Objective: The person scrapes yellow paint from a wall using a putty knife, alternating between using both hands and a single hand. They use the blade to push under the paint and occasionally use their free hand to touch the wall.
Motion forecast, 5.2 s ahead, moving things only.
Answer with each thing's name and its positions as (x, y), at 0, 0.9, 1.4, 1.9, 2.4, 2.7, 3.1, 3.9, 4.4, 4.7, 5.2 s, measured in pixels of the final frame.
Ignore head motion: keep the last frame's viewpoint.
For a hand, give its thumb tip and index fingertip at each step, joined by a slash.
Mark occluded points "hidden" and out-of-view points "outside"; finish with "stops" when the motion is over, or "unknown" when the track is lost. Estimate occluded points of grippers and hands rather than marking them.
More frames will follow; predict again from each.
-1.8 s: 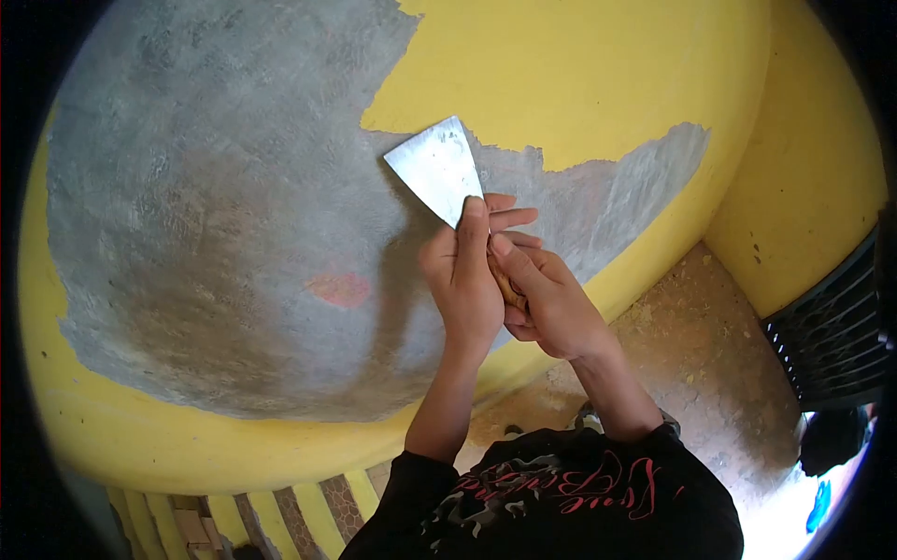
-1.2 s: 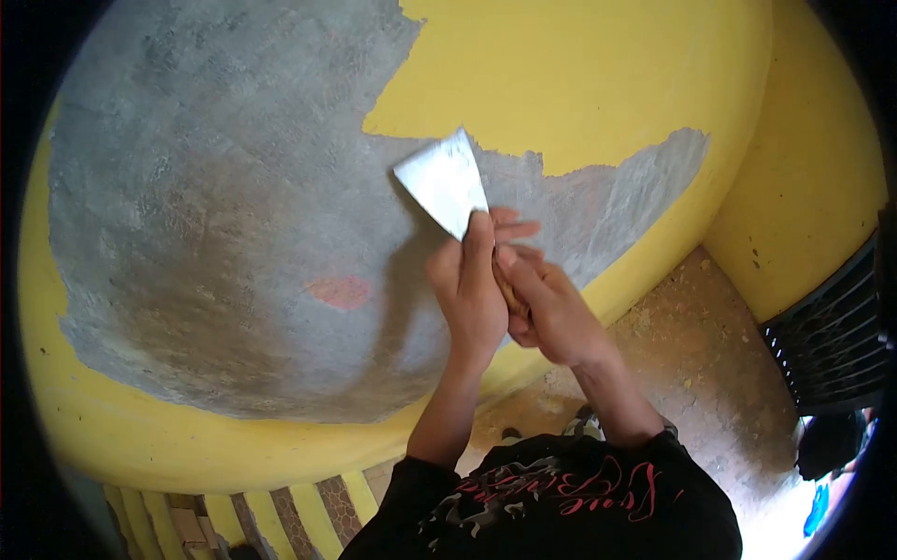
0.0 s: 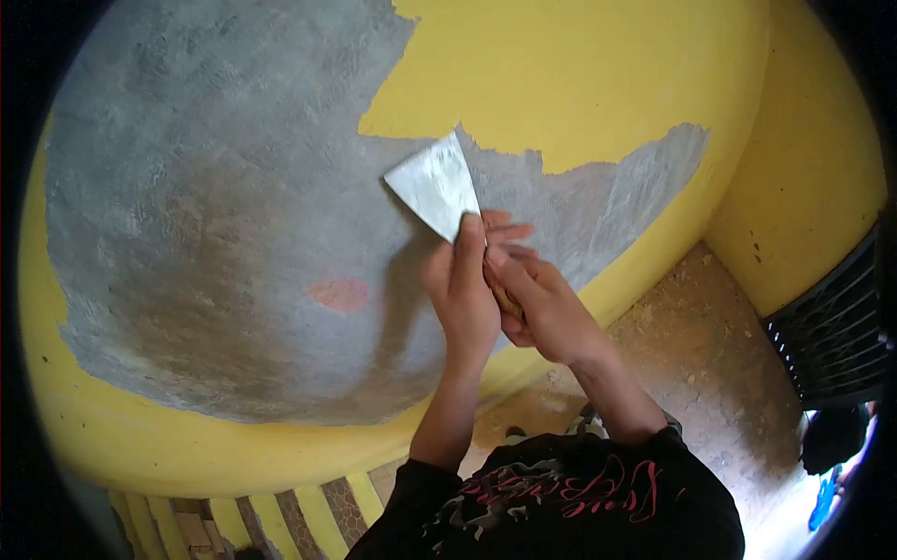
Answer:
metal putty knife with wooden handle: (457, 218) (455, 223) (457, 227) (458, 232) (552, 382) (640, 471) (648, 483) (542, 414) (535, 425) (538, 393) (491, 263)
left hand: (467, 213)/(505, 222) (464, 221)/(502, 229) (467, 221)/(505, 229) (465, 221)/(502, 227) (545, 373)/(558, 382) (503, 424)/(500, 426) (465, 483)/(466, 486) (522, 415)/(540, 418) (538, 413)/(545, 422) (539, 389)/(549, 392) (465, 339)/(504, 298)
right hand: (499, 248)/(501, 303) (499, 251)/(497, 307) (501, 255)/(496, 307) (499, 253)/(501, 304) (570, 391)/(556, 409) (635, 464)/(630, 473) (642, 483)/(641, 497) (538, 435)/(545, 439) (531, 447)/(542, 450) (533, 427)/(543, 428) (496, 334)/(512, 280)

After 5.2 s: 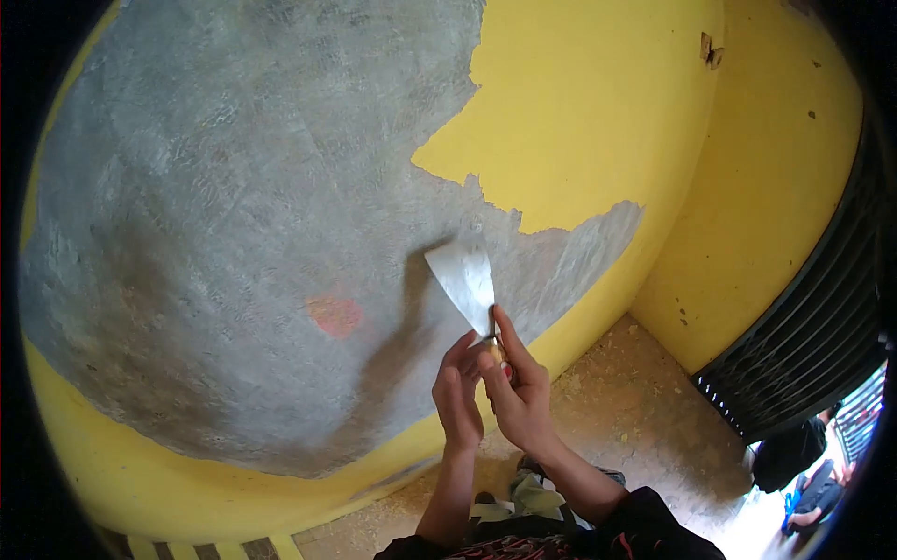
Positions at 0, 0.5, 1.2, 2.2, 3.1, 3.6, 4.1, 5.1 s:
metal putty knife with wooden handle: (474, 301) (463, 262) (447, 259) (451, 229) (441, 262) (434, 244) (430, 239) (427, 203)
left hand: (450, 367)/(477, 337) (447, 343)/(455, 319) (454, 358)/(461, 309) (441, 326)/(454, 297) (469, 334)/(457, 299) (450, 327)/(431, 297) (440, 319)/(437, 298) (442, 292)/(449, 279)
right hand: (479, 362)/(491, 317) (483, 319)/(490, 264) (461, 333)/(467, 263) (467, 295)/(462, 229) (465, 321)/(460, 265) (455, 310)/(453, 251) (439, 311)/(438, 260) (436, 274)/(435, 224)

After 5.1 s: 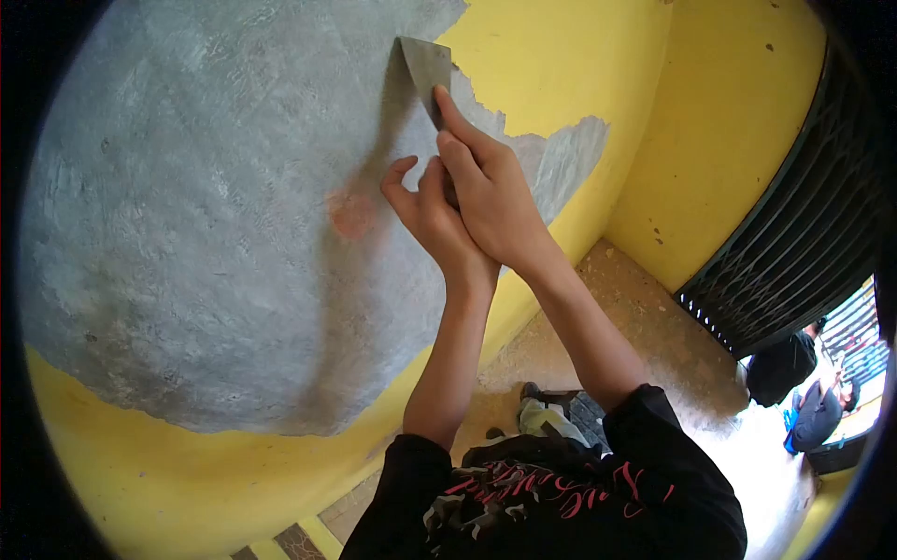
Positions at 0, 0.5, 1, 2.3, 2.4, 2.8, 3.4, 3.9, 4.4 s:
metal putty knife with wooden handle: (433, 92) (428, 101) (424, 100) (407, 95) (409, 115) (421, 90) (404, 106) (397, 103) (402, 94)
left hand: (454, 167)/(455, 161) (458, 183)/(435, 174) (422, 171)/(416, 167) (400, 156)/(389, 159) (408, 164)/(395, 168) (408, 158)/(398, 162) (400, 161)/(385, 164) (389, 156)/(380, 157) (400, 139)/(383, 141)
right hand: (450, 145)/(439, 113) (447, 160)/(441, 124) (437, 158)/(435, 121) (413, 154)/(408, 124) (420, 151)/(420, 113) (424, 137)/(422, 106) (409, 150)/(410, 113) (400, 146)/(399, 112) (410, 138)/(409, 105)

